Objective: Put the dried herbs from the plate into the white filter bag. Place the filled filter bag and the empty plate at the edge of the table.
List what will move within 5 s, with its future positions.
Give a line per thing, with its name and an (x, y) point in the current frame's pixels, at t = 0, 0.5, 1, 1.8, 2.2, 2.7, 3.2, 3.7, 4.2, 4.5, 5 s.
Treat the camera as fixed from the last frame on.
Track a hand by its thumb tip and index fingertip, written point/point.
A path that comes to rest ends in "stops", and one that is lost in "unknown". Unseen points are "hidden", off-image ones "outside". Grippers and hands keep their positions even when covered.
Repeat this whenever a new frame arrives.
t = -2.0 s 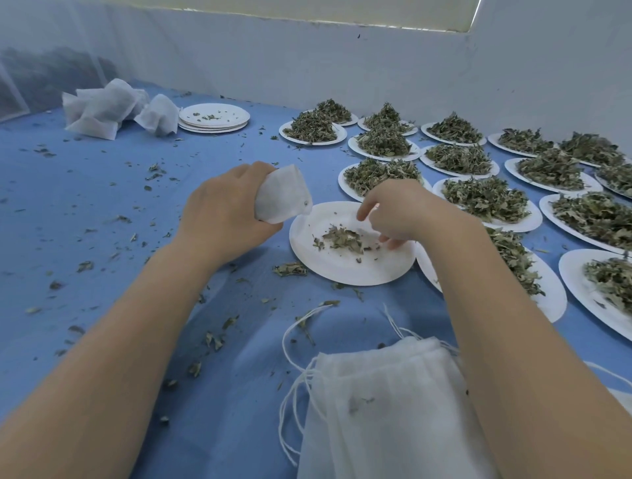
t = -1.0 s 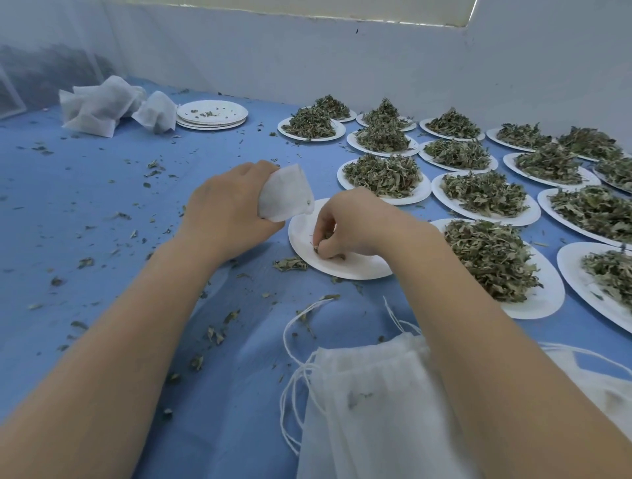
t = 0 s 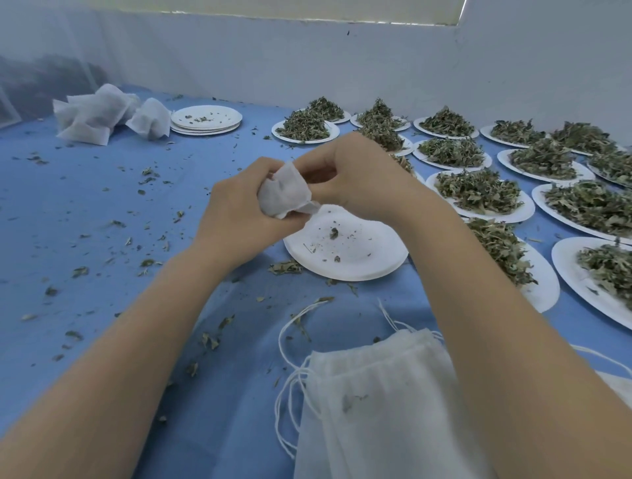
white filter bag: (283, 193) (284, 190) (283, 202) (278, 193) (276, 193) (185, 110) (138, 88) (147, 101) (141, 111) stops
white paper plate: (346, 242) (346, 242) (346, 242) (346, 242) (345, 239) (263, 167) (200, 107) (195, 109) (213, 104) stops
white paper plate: (376, 179) (376, 179) (376, 179) (376, 179) (376, 179) (376, 179) hidden hidden hidden hidden (377, 151)
pile of dried herbs: (403, 165) (403, 165) (403, 165) (403, 165) (403, 165) hidden hidden hidden hidden hidden (377, 132)
left hand: (312, 210)/(294, 178) (311, 212)/(294, 175) (310, 219)/(291, 195) (267, 223)/(262, 180) (266, 222)/(258, 184) (202, 156)/(162, 128) (159, 118)/(117, 108) (156, 124)/(128, 109) (182, 116)/(175, 97) (245, 140)/(248, 124) (374, 198)/(343, 175)
right hand: (287, 194)/(277, 190) (313, 195)/(298, 178) (298, 209)/(285, 218) (329, 232)/(344, 208) (327, 286)/(354, 240) (262, 209)/(295, 170) (183, 138)/(233, 114) (172, 123)/(219, 108) (193, 118)/(215, 105) (240, 130)/(249, 116) (358, 183)/(375, 154)

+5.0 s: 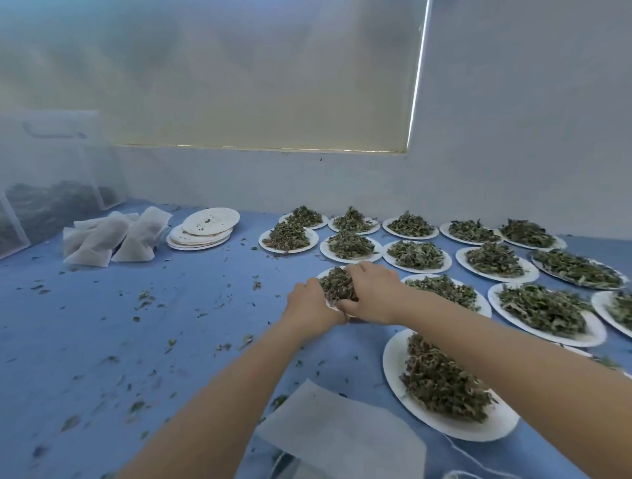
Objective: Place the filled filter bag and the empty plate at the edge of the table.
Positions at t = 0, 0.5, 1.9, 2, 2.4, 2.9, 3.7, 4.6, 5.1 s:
white paper plate: (343, 291) (354, 291) (217, 353) stops
pile of dried herbs: (339, 284) (355, 283) (207, 380) stops
white filter bag: (343, 432) (343, 432) (343, 432) (343, 432) (356, 384) (264, 317) (251, 312) (270, 295) (268, 304)
left hand: (348, 315)/(321, 291) (355, 322)/(310, 268) (282, 362)/(254, 397) (301, 374)/(271, 397) (321, 340)/(315, 358) (181, 305)/(195, 305) (220, 227)/(219, 209) (270, 236)/(274, 244) (279, 234)/(285, 234)
right hand: (333, 303)/(347, 272) (368, 326)/(372, 265) (280, 367)/(303, 316) (299, 368)/(316, 320) (327, 360)/(346, 346) (323, 308)/(329, 307) (236, 227)/(242, 200) (274, 262)/(283, 256) (271, 258)/(292, 286)

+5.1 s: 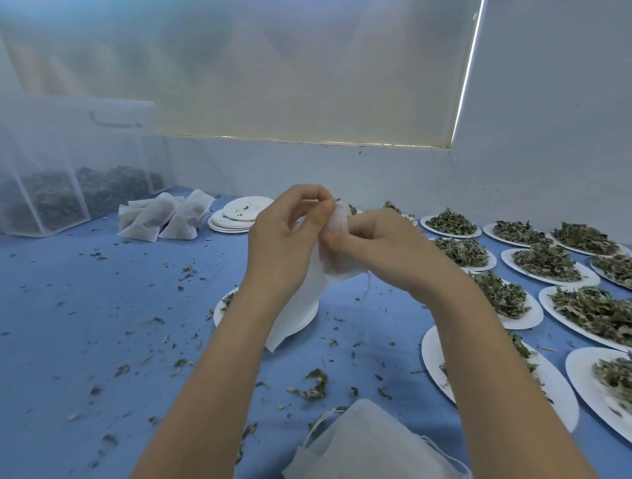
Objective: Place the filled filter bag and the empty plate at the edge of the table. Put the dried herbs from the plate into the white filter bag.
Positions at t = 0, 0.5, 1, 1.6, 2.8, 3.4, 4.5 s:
pile of dried herbs: (231, 300) (231, 300) (231, 300) (231, 300) (247, 290) (243, 301) (243, 296)
white filter bag: (312, 274) (313, 247) (310, 268) (198, 290) (220, 297) (230, 295) (226, 287)
left hand: (329, 202)/(336, 201) (355, 259)/(358, 205) (340, 286)/(351, 219) (231, 283)/(228, 243) (222, 310)/(224, 268) (236, 304)/(221, 274) (242, 294)/(223, 264)
right hand: (321, 225)/(337, 258) (342, 230)/(327, 241) (363, 204)/(315, 238) (274, 240)/(273, 256) (267, 270)/(261, 268) (235, 281)/(232, 276) (244, 286)/(229, 270)

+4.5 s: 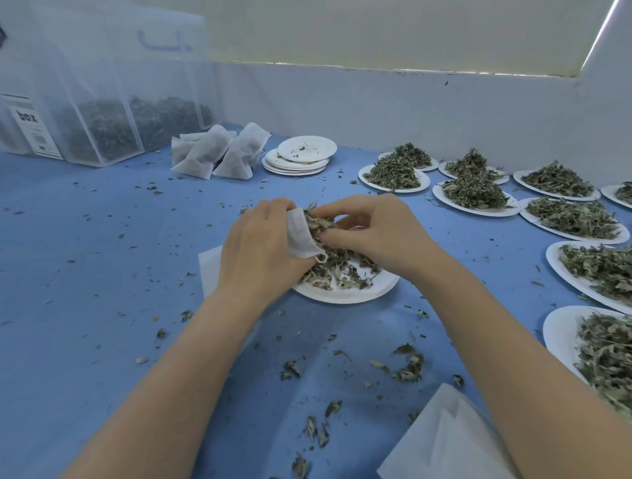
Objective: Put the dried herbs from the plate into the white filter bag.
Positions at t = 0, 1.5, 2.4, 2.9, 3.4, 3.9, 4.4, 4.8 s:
pile of dried herbs: (333, 249) (342, 264) (335, 259) (341, 252) (339, 275) stops
white filter bag: (297, 235) (302, 232) (300, 237) (306, 238) (309, 232) (313, 239) (295, 229) (290, 231)
left hand: (314, 245)/(292, 207) (305, 244)/(296, 200) (295, 252)/(292, 212) (301, 258)/(300, 212) (321, 250)/(309, 211) (317, 254)/(316, 211) (296, 255)/(286, 203) (293, 258)/(280, 215)
right hand: (321, 236)/(306, 214) (317, 226)/(296, 215) (359, 249)/(350, 242) (340, 229)/(326, 220) (327, 236)/(300, 216) (307, 250)/(317, 256) (369, 214)/(337, 206) (358, 238)/(333, 228)

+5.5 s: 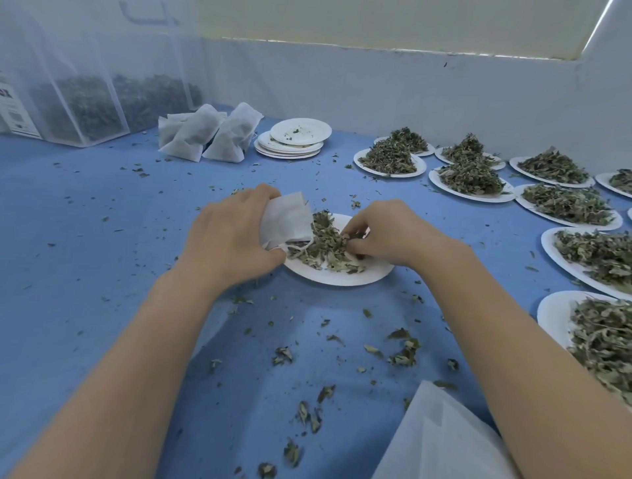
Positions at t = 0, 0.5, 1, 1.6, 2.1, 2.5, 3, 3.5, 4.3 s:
pile of dried herbs: (325, 245) (327, 245) (329, 255) (329, 255) (317, 243) (326, 236) (329, 232) (325, 250) (319, 242)
white filter bag: (285, 221) (292, 224) (300, 217) (299, 216) (284, 209) (287, 214) (299, 221) (303, 214) (281, 212)
left hand: (284, 243)/(276, 197) (289, 246)/(281, 198) (302, 245)/(294, 194) (301, 243)/(294, 196) (283, 233)/(273, 189) (285, 238)/(278, 192) (298, 247)/(291, 199) (301, 239)/(295, 189) (279, 229)/(271, 185)
right hand: (346, 238)/(338, 235) (323, 225)/(307, 219) (314, 222)/(302, 206) (306, 218)/(293, 204) (312, 263)/(331, 233) (355, 233)/(347, 235) (335, 215)/(315, 215) (309, 213)/(293, 206) (339, 230)/(310, 213)

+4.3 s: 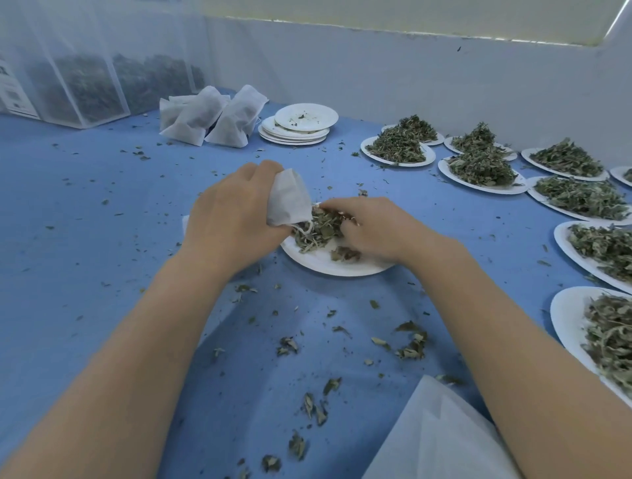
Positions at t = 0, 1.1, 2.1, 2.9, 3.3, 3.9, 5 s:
pile of dried herbs: (325, 231) (331, 232) (325, 238) (325, 238) (321, 234) (344, 199) hidden
white filter bag: (287, 198) (288, 203) (306, 200) (289, 197) (285, 197) (290, 208) (303, 208)
left hand: (285, 216)/(277, 170) (290, 224)/(280, 177) (306, 219)/(294, 168) (288, 211)/(279, 163) (286, 213)/(274, 165) (289, 230)/(283, 181) (317, 218)/(303, 188)
right hand: (346, 219)/(317, 201) (345, 224)/(336, 221) (336, 192)/(300, 183) (342, 203)/(310, 194) (325, 229)/(308, 212) (345, 197)/(336, 188) (300, 214)/(299, 227)

